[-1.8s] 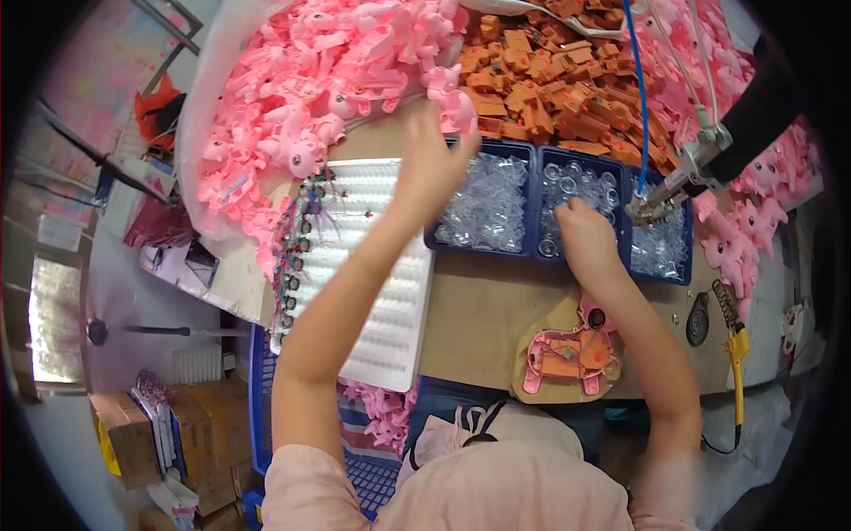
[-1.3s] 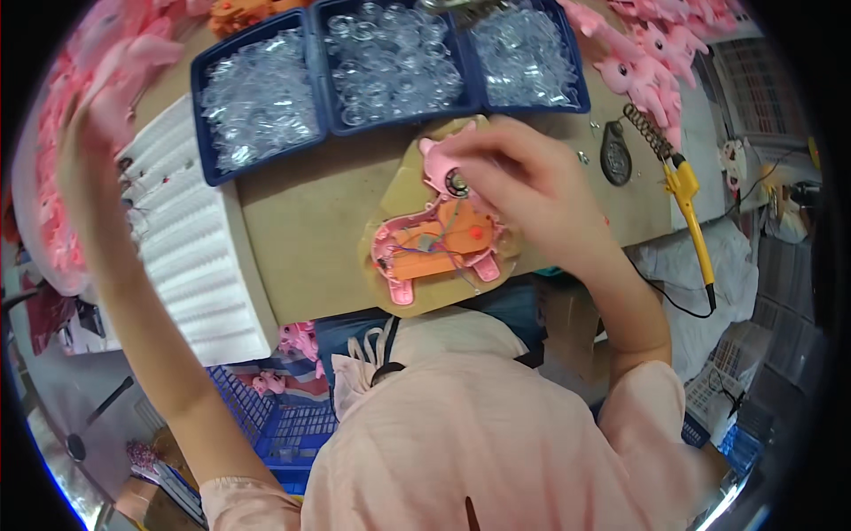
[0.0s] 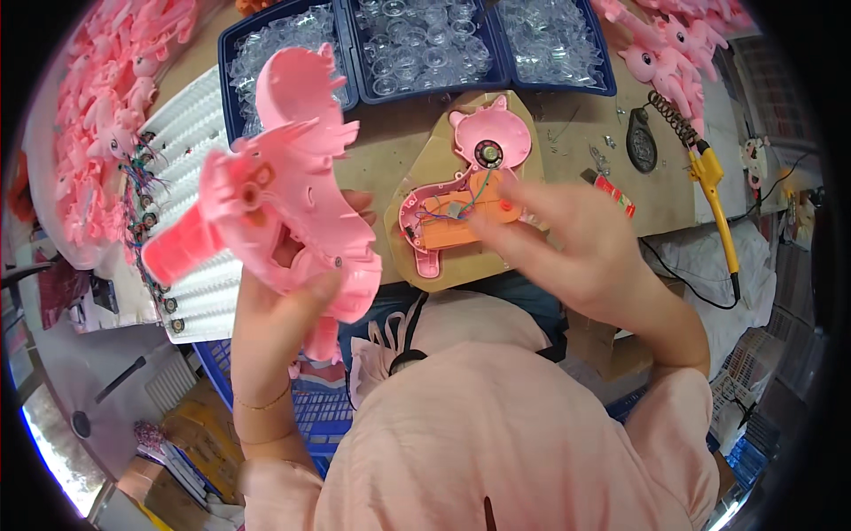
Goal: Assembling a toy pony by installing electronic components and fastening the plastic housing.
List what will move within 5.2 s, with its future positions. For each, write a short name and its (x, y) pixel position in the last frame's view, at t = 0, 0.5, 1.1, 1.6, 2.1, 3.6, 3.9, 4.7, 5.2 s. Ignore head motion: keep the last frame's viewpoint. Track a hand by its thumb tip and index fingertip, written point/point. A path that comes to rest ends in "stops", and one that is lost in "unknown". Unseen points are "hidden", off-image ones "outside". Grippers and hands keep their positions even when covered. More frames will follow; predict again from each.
pink pony housing half with eye: (286, 192) (397, 180) (432, 192) (432, 192) (521, 204) (468, 200) (469, 201) (466, 197) (492, 172)
left hand: (335, 276)/(322, 185) (394, 214)/(386, 183) (447, 242)/(427, 213) (450, 242)/(428, 208) (447, 225)/(469, 167) (469, 264)/(473, 248) (461, 290)/(483, 255) (426, 233)/(406, 180) (473, 251)/(494, 182)
right hand: (509, 244)/(488, 209) (485, 260)/(479, 247) (465, 231)/(473, 215) (465, 240)/(470, 225) (576, 144)/(556, 90) (504, 235)/(465, 140) (512, 231)/(445, 174) (516, 239)/(444, 183) (525, 248)/(522, 263)

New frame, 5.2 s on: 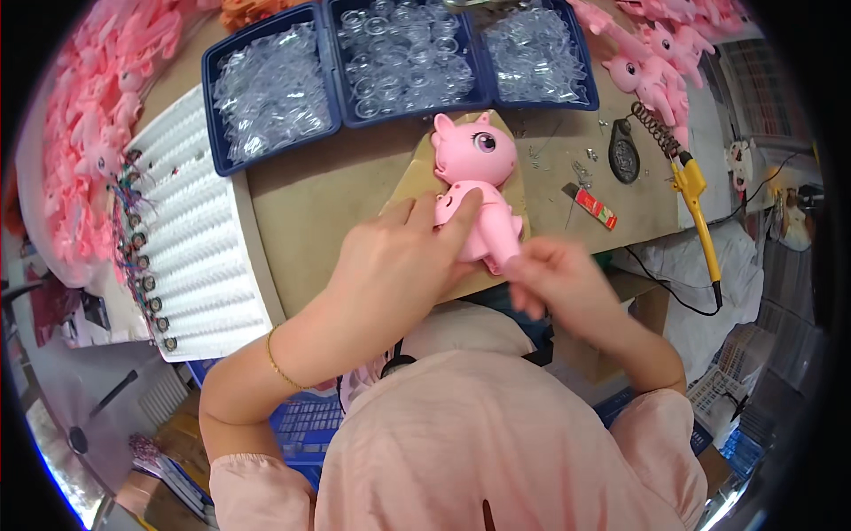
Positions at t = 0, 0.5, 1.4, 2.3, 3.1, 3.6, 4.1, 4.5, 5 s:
pink pony housing half with eye: (475, 192) (475, 199) (481, 187) (480, 195) (493, 196) (488, 198) (483, 195) (483, 203) (483, 193)
black hanging power screwdriver: hidden hidden outside outside outside (599, 18) (772, 100) (664, 128) (771, 216)
left hand: (457, 269)/(477, 203) (475, 262)/(473, 198) (504, 235)/(480, 193) (474, 241)/(479, 193) (493, 254)/(493, 189) (502, 235)/(481, 159) (471, 219)/(477, 153) (467, 218)/(476, 167) (470, 197)/(482, 143)
right hand: (508, 264)/(505, 278) (468, 130)/(469, 117) (587, 60)/(571, 67) (491, 86)/(490, 106) unknown

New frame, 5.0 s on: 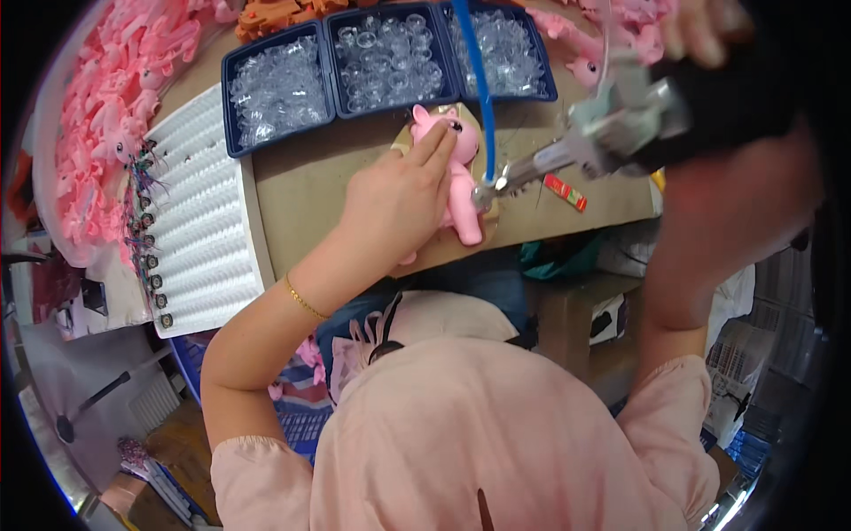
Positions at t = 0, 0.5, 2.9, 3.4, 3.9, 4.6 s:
pink pony housing half with eye: (452, 175) (455, 174) (424, 194) (425, 193) (422, 169) (435, 172)
black hanging power screwdriver: (678, 113) (597, 156) hidden (529, 57) (382, 6) (382, 6)
left hand: (441, 179)/(449, 134) (436, 194)/(449, 143) (424, 300)/(418, 240) (402, 303)/(410, 240) (403, 206)/(418, 203) (412, 231)/(401, 189)
right hand: (702, 54)/(664, 25) (697, 60)/(648, 79) unknown

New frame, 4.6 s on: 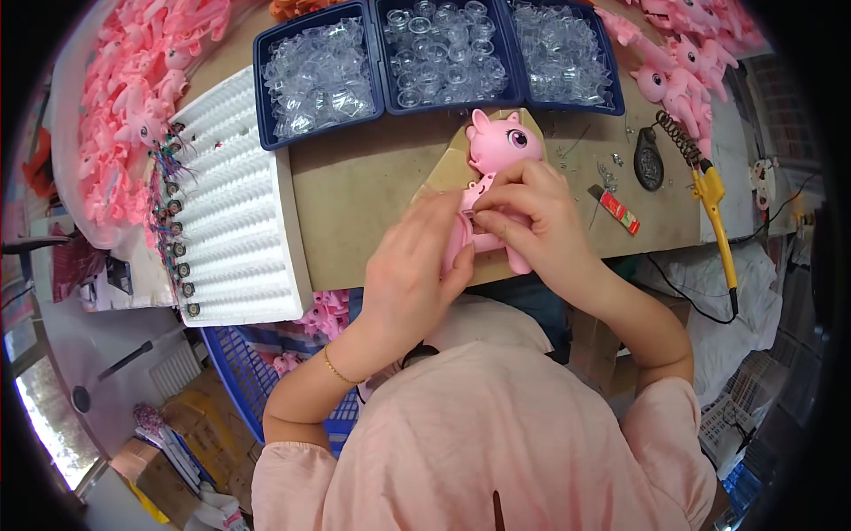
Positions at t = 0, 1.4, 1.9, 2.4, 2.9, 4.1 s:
pink pony housing half with eye: (493, 183) (439, 227) (428, 256) (426, 263) (432, 287) (461, 347)
pink pony housing half with orange gearbox and speaker: hidden (468, 255) (463, 282) (456, 290) (441, 331) (513, 354)
clear plastic dome: hidden (366, 203) (353, 257) (348, 269) (379, 343) hidden
small clear plastic insert: hidden (569, 71) (471, 289) (441, 323) hidden hidden
left hand: (462, 246)/(456, 200) (385, 255)/(442, 216) (404, 316)/(440, 258) (444, 330)/(416, 250) (436, 333)/(423, 274) (467, 402)/(485, 330)
right hand: (490, 218)/(488, 203) (564, 73)/(562, 62) (485, 288)/(478, 268) (451, 312)/(472, 233) (571, 224)/(536, 177) (501, 394)/(464, 354)

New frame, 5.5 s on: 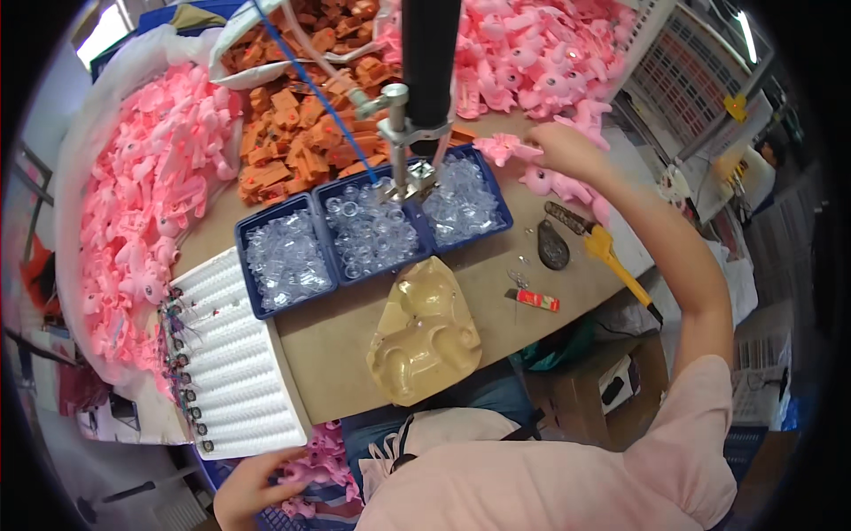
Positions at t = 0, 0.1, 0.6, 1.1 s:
empty pink pony housing half: hidden hidden (529, 118) (515, 323)
orange gearbox: hidden hidden (326, 106) (250, 139)
left hand: (305, 484)/(299, 451) (309, 449)/(306, 417) (353, 127)/(335, 113) (265, 145)/(264, 144)
right hand: (535, 162)/(532, 152) (520, 152)/(513, 139) (527, 124)/(526, 114) (571, 275)/(577, 307)

